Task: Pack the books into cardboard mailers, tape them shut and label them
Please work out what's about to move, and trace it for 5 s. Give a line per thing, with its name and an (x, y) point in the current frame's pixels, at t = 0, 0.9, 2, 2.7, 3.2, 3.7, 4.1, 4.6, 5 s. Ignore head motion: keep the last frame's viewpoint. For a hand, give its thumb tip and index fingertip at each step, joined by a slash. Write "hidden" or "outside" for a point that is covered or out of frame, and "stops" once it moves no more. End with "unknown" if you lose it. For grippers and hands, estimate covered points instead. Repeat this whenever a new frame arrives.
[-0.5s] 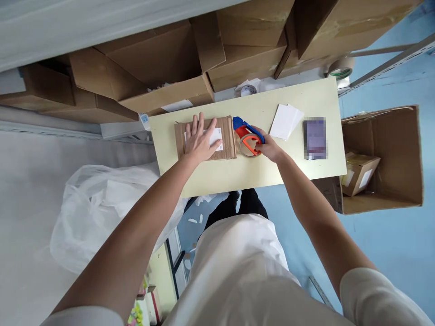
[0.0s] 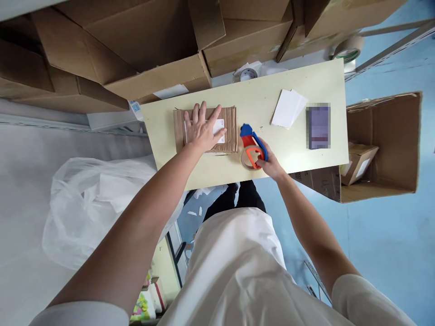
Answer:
brown cardboard mailer: (206, 130) (210, 137) (206, 132) (206, 133) (204, 133) (206, 148) stops
blue and orange tape dispenser: (253, 148) (242, 127) (249, 126) (250, 174) (257, 172) (262, 174) (262, 143) hidden hidden
left hand: (226, 135)/(219, 106) (218, 150)/(214, 106) (213, 166)/(196, 124) (217, 158)/(213, 118) (218, 155)/(209, 117) (212, 162)/(205, 134) (248, 180)/(251, 158) unknown
right hand: (256, 163)/(257, 139) (245, 137)/(244, 116) (253, 136)/(248, 116) (258, 183)/(252, 162) (265, 179)/(255, 162) (278, 196)/(270, 171) (275, 182)/(274, 156) unknown

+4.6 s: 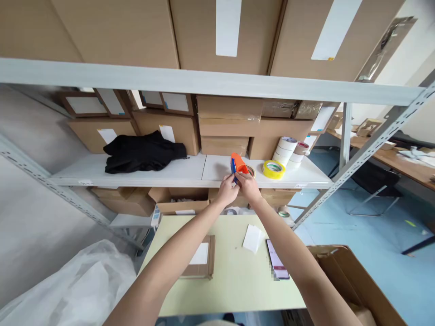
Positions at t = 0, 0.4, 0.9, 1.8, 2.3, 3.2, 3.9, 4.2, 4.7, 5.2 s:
brown cardboard mailer: (195, 256) (195, 256) (194, 254) (202, 257) stops
white shipping label: (251, 238) (251, 238) (251, 238) (251, 238) (251, 238) (248, 247) (255, 234) (246, 226) (239, 221) (239, 214)
left hand: (239, 184)/(241, 174) (224, 192)/(223, 181) (170, 267)/(171, 270) (189, 276)/(184, 252) (199, 265)/(201, 256) (243, 260)/(244, 257) (249, 234)/(250, 237) (244, 220)/(242, 212) (249, 229)/(246, 234) (244, 212)/(242, 215)
right hand: (239, 182)/(230, 176) (240, 174)/(235, 169) (208, 300)/(209, 262) (213, 272)/(221, 252) (231, 253)/(231, 246) (256, 262)/(249, 261) (254, 237)/(254, 230) (249, 237)/(246, 240) (249, 238)/(245, 243) (252, 243)/(257, 234)

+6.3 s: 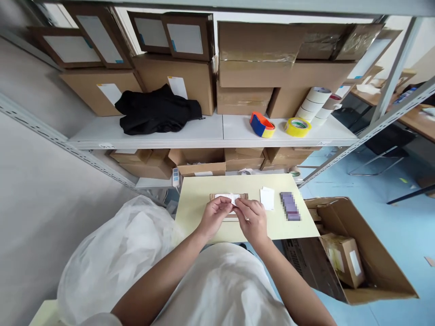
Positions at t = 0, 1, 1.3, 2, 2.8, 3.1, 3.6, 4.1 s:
white shipping label: (228, 199) (210, 212) (210, 217) (209, 214) (212, 203) (223, 198) (235, 198) (239, 192)
left hand: (232, 205)/(231, 204) (216, 216)/(218, 220) (215, 218)/(216, 222) (215, 215)/(216, 219) (223, 212)/(223, 216) (234, 210)/(236, 216) (244, 209)/(247, 211) (248, 209)/(251, 210)
right hand: (237, 209)/(234, 204) (221, 222)/(215, 216) (222, 223)/(213, 217) (222, 222)/(213, 215) (223, 218)/(222, 210) (235, 213)/(230, 211) (248, 209)/(242, 209) (251, 205)/(249, 209)

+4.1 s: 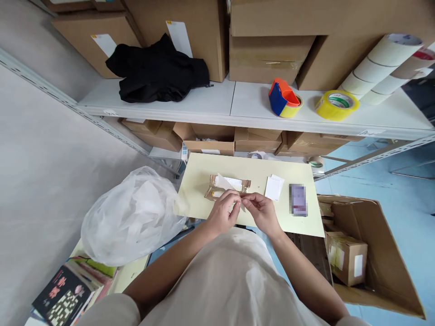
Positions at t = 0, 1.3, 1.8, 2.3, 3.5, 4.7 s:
white shipping label: (228, 187) (260, 178) (249, 179) (228, 191) (228, 188) (229, 187)
left hand: (240, 203)/(242, 206) (208, 135)/(206, 133) (219, 154)/(216, 152) (215, 187)/(210, 181) (216, 187)/(214, 172) (223, 193)/(223, 179)
right hand: (243, 201)/(241, 204) (275, 189)/(274, 193) (265, 190)/(263, 193) (247, 210)/(243, 204) (239, 199)/(235, 198) (229, 199)/(237, 185)

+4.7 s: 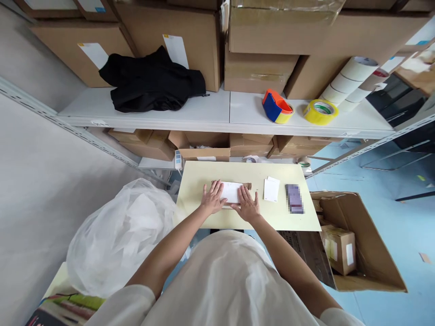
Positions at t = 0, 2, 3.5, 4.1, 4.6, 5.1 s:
brown cardboard mailer: (231, 195) (379, 256) hidden hidden hidden hidden
white shipping label: (231, 192) (379, 255) hidden hidden hidden hidden
black crossword book: (46, 319) (46, 319) (46, 319) (46, 319) outside outside
left hand: (226, 199)/(224, 184) (358, 241)/(352, 227) (146, 304)/(144, 294) outside outside outside

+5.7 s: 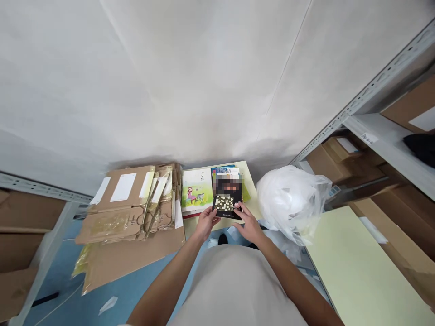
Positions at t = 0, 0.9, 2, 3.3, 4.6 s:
black crossword book: (228, 198) (359, 265) outside outside outside
left hand: (219, 209)/(218, 209) (333, 250)/(321, 235) (390, 265)/(377, 260) outside/(413, 278) outside/(422, 277)
right hand: (237, 221)/(233, 209) (404, 265)/(382, 263) outside outside outside

